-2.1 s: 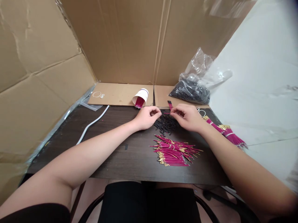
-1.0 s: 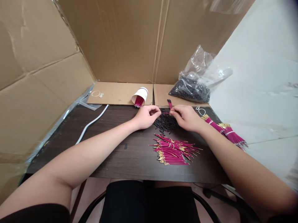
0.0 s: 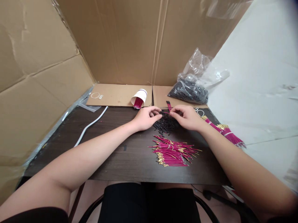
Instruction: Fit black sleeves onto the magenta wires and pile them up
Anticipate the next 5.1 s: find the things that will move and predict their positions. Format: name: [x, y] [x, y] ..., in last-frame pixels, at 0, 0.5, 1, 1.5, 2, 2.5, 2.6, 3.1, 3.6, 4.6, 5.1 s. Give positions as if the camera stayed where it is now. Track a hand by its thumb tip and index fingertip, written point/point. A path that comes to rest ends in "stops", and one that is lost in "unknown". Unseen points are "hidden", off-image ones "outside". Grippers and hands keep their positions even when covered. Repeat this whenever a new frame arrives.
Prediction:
magenta wire with gold tip: [168, 113] [176, 107] [169, 110] [166, 115] [167, 114] [174, 107] [173, 108] [172, 109] [172, 109] hidden hidden
small black sleeve: [162, 111] [173, 103] [162, 109] [162, 114] [161, 112] [172, 103] stops
right hand: [170, 113]/[171, 116] [175, 107]/[178, 111] [170, 112]/[171, 114] [167, 116]/[167, 118] [168, 115]/[168, 117] [174, 107]/[177, 111] [173, 107]/[176, 111] [174, 109]/[173, 111] [174, 109]/[172, 109] [164, 115]/[162, 113] [165, 114]/[164, 116]

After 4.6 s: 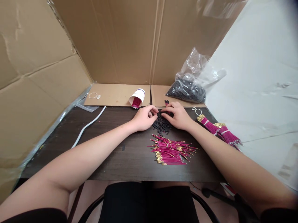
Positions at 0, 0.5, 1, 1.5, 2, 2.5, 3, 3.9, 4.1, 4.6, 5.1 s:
magenta wire with gold tip: hidden hidden hidden hidden [160, 138] [163, 126] [163, 112] [166, 112] [166, 112] [164, 115] [164, 115]
right hand: [162, 114]/[161, 112] [164, 113]/[162, 115] [161, 118]/[164, 118] [160, 130]/[168, 132] [161, 137]/[165, 141] [160, 120]/[162, 122] [166, 112]/[165, 111] [168, 114]/[170, 117] [169, 115]/[171, 117] [167, 116]/[169, 119] [167, 116]/[168, 119]

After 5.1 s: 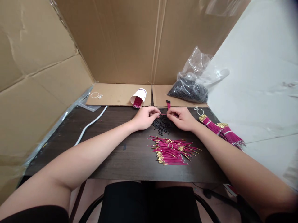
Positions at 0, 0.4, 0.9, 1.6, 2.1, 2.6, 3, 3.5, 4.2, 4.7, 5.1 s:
magenta wire with gold tip: [165, 115] [165, 115] [175, 104] [174, 107] [172, 108] [171, 107] [171, 107] [171, 107] [171, 107] hidden hidden
small black sleeve: [160, 114] [160, 114] [168, 101] [170, 103] [170, 101] [169, 101] [169, 101] [169, 101] [169, 101] hidden hidden
left hand: [159, 115]/[161, 115] [159, 115]/[161, 115] [159, 115]/[159, 110] [160, 117]/[159, 114] [160, 116]/[159, 114] [159, 117]/[159, 114] [159, 117]/[159, 115] [159, 117]/[159, 115] [161, 115]/[160, 116] [163, 118]/[160, 122] [160, 114]/[159, 116]
right hand: [168, 116]/[169, 119] [168, 116]/[169, 118] [176, 104]/[176, 107] [174, 109]/[176, 111] [173, 109]/[173, 111] [179, 109]/[178, 109] [182, 115]/[185, 116] [182, 116]/[184, 118] [174, 113]/[175, 115] [164, 120]/[167, 119] [167, 126]/[165, 126]

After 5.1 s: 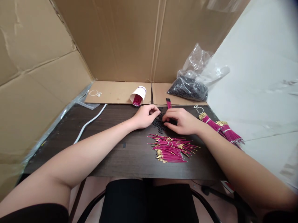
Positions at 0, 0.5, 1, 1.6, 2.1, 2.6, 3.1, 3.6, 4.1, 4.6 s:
magenta wire with gold tip: hidden [157, 136] [155, 133] [174, 104] [172, 106] [170, 106] [170, 107] [170, 107] [169, 107] [170, 111]
right hand: [167, 124]/[165, 124] [164, 135]/[167, 136] [161, 136]/[164, 139] [166, 108]/[170, 109] [165, 110]/[167, 110] [166, 109]/[168, 110] [165, 110]/[168, 111] [165, 111]/[167, 111] [165, 111]/[166, 110] [163, 113]/[163, 113]

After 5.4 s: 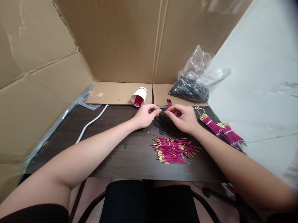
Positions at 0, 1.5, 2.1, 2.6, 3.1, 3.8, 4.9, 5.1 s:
magenta wire with gold tip: [170, 111] [168, 109] [176, 107] [174, 107] [173, 107] hidden hidden hidden
small black sleeve: [162, 111] [161, 108] [174, 102] [174, 101] [171, 101] stops
left hand: [161, 110]/[159, 114] [159, 107]/[159, 110] [160, 112]/[159, 113] [160, 114]/[160, 113] [159, 116]/[160, 114] [160, 116]/[160, 115] [162, 117]/[161, 120] [162, 116]/[160, 120]
right hand: [166, 112]/[167, 115] [171, 112]/[171, 113] [177, 106]/[177, 109] [174, 107]/[174, 109] [174, 107]/[172, 107] [169, 115]/[167, 116] [164, 118]/[163, 119] [165, 117]/[165, 119]

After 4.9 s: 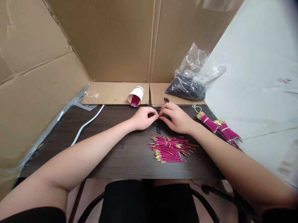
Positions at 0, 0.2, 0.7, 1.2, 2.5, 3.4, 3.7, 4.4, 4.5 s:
magenta wire with gold tip: hidden hidden hidden [181, 140] [167, 107] stops
small black sleeve: hidden [160, 115] [160, 116] [159, 115] [158, 110] [157, 108] stops
left hand: [159, 116]/[158, 119] [159, 116]/[158, 119] [160, 116]/[160, 118] [158, 116]/[158, 118] [159, 111]/[158, 112] [157, 108]/[157, 110] stops
right hand: [161, 117]/[160, 119] [162, 116]/[161, 118] [163, 116]/[164, 118] [184, 145]/[185, 142] [172, 102]/[177, 102] [171, 103]/[177, 103] [168, 104]/[175, 105] [169, 107]/[175, 107] [169, 107]/[176, 107]

